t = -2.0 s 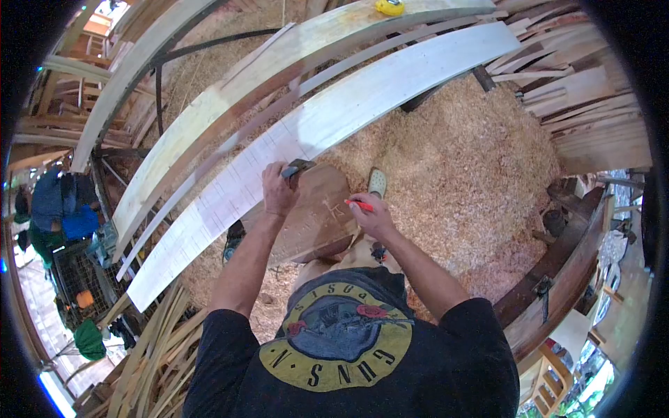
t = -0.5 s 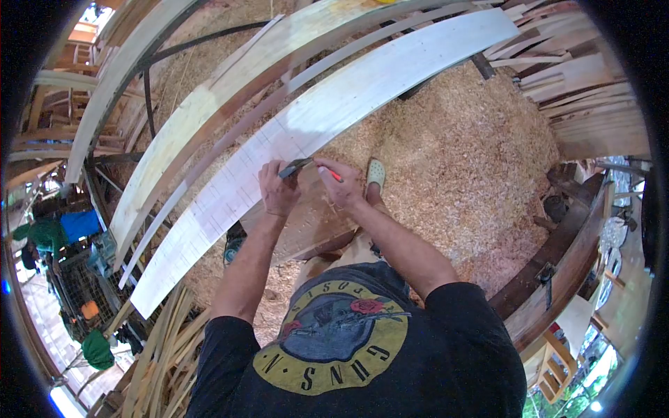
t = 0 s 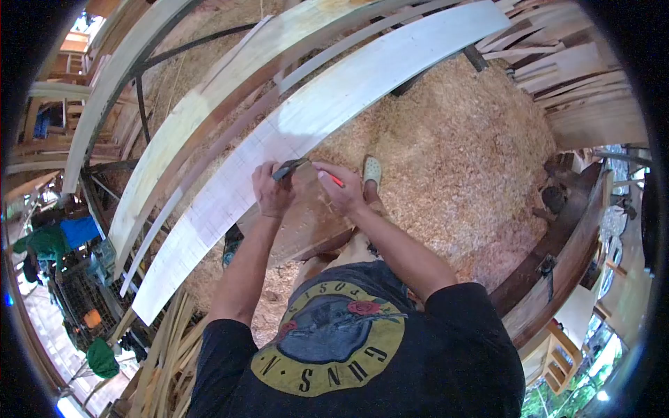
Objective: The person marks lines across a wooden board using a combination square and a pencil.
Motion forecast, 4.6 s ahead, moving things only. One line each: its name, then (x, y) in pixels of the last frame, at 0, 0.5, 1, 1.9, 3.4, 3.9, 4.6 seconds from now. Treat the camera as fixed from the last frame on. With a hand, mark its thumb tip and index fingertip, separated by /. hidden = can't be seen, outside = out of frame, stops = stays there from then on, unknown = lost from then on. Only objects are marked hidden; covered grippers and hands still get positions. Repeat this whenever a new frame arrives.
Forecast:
metal combination square: (290, 168) (288, 170) (287, 169) (303, 169) (304, 166) stops
red carpenter pencil: (332, 178) (343, 179) (332, 171) (370, 189) (348, 186) (363, 168) (294, 119)
left hand: (290, 173)/(288, 166) (289, 175)/(287, 168) (288, 177)/(286, 167) (291, 189)/(292, 163) (297, 184)/(294, 162) (296, 184)/(296, 153) (297, 187)/(295, 156)
right hand: (322, 174)/(317, 164) (325, 175)/(318, 165) (319, 170)/(311, 163) (366, 182)/(358, 181) (338, 189)/(331, 186) (354, 155)/(343, 155) (284, 121)/(280, 111)

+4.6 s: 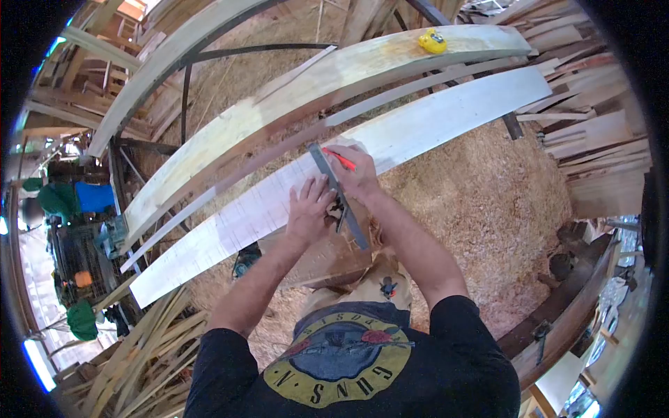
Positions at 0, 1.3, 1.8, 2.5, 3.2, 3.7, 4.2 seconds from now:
red carpenter pencil: (341, 159) (340, 164) (355, 185) (352, 187) (349, 183) (394, 211) (411, 244)
right hand: (332, 159)/(329, 148) (330, 162)/(326, 153) (346, 183)/(341, 173) (343, 186)/(340, 178) (341, 182)/(337, 176) (377, 207)/(376, 205) (399, 245)/(398, 238)

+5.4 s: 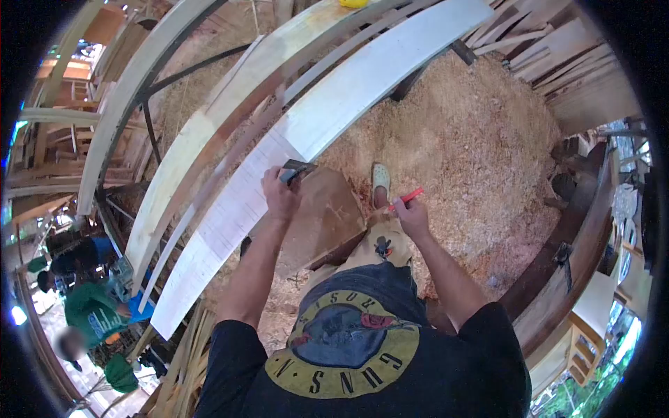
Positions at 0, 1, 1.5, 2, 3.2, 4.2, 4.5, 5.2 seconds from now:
metal combination square: (294, 169) (296, 172) (296, 171) (296, 172) (297, 171) (306, 210) (308, 246) (369, 235)
red carpenter pencil: (407, 199) (355, 181) (338, 173) (342, 173) (338, 174) (398, 193) (436, 203) (441, 178)
left hand: (299, 177)/(294, 172) (302, 175)/(297, 171) (299, 177)/(298, 171) (299, 176)/(296, 170) (301, 174)/(298, 170) (311, 210)/(311, 203) (319, 254)/(316, 249) (374, 238)/(367, 227)
right hand: (395, 199)/(395, 206) (345, 177)/(338, 175) (327, 170)/(324, 166) (332, 169)/(324, 164) (326, 172)/(323, 165) (391, 187)/(388, 195) (430, 195)/(429, 208) (436, 189)/(431, 190)

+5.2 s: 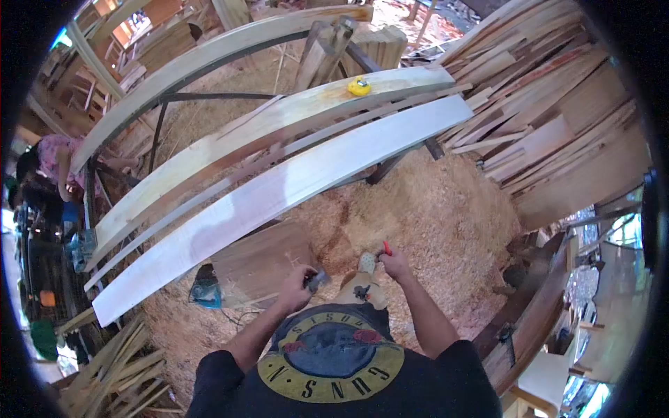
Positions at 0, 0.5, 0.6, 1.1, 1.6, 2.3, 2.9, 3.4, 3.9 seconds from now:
metal combination square: (316, 279) (395, 244) (396, 240) (365, 231) (303, 222) (291, 209) (292, 210) (292, 207) (291, 204)
red carpenter pencil: (387, 249) (421, 223) (418, 223) (387, 231) (324, 226) (313, 217) (313, 219) (328, 188) (293, 163)
left hand: (319, 282)/(316, 273) (388, 260)/(386, 244) (389, 256)/(388, 240) (364, 252)/(361, 235) (295, 239)/(291, 218) (283, 226)/(282, 207) (284, 225)/(284, 203) (282, 224)/(285, 202) (286, 228)/(287, 198)
right hand: (381, 257)/(377, 257) (415, 231)/(411, 241) (414, 232)/(409, 241) (384, 248)/(379, 246) (318, 240)/(318, 237) (304, 228)/(302, 225) (303, 230)/(302, 229) (321, 182)/(315, 193) (282, 165)/(280, 160)

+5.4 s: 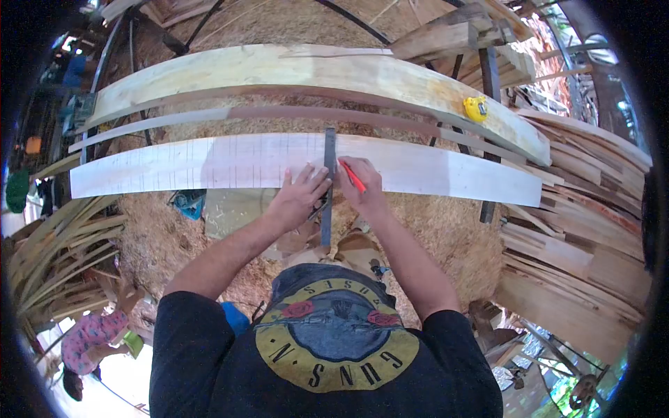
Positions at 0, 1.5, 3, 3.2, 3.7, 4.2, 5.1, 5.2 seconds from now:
red carpenter pencil: (352, 176) (352, 174) (349, 209) (349, 190) (349, 205) (355, 190) (392, 234) (394, 237)
right hand: (343, 166)/(342, 157) (342, 168)/(342, 158) (340, 199)/(340, 189) (341, 186)/(340, 177) (341, 198)/(340, 190) (343, 183)/(345, 174) (381, 235)/(381, 227) (385, 239)/(383, 231)

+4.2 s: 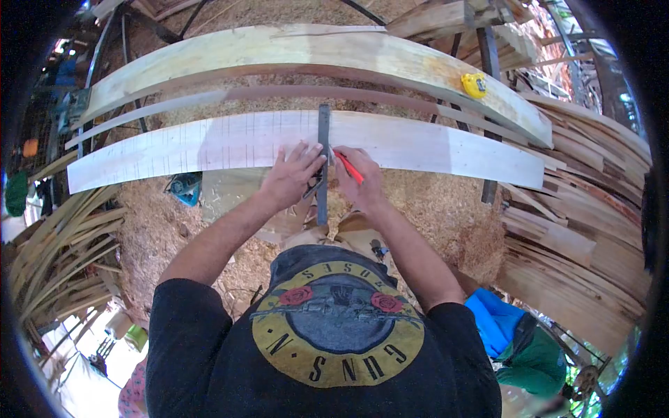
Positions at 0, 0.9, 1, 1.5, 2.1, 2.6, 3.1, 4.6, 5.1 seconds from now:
metal combination square: (322, 169) (321, 172) (320, 172) (322, 177) (305, 168) stops
red carpenter pencil: (349, 166) (390, 213) (393, 216) (401, 230) (384, 240) (380, 245) (377, 241) (348, 194) (339, 194)
left hand: (307, 181)/(321, 157) (305, 182)/(321, 158) (307, 181)/(320, 158) (308, 179)/(320, 161) (305, 176)/(304, 167) (308, 172)/(309, 166) stops
right hand: (337, 159)/(338, 150) (379, 214)/(379, 206) (383, 218)/(382, 211) (391, 229)/(391, 224) (373, 238)/(374, 233) (370, 242)/(371, 236) (366, 238)/(368, 233) (342, 189)/(338, 181) (330, 188)/(332, 175)

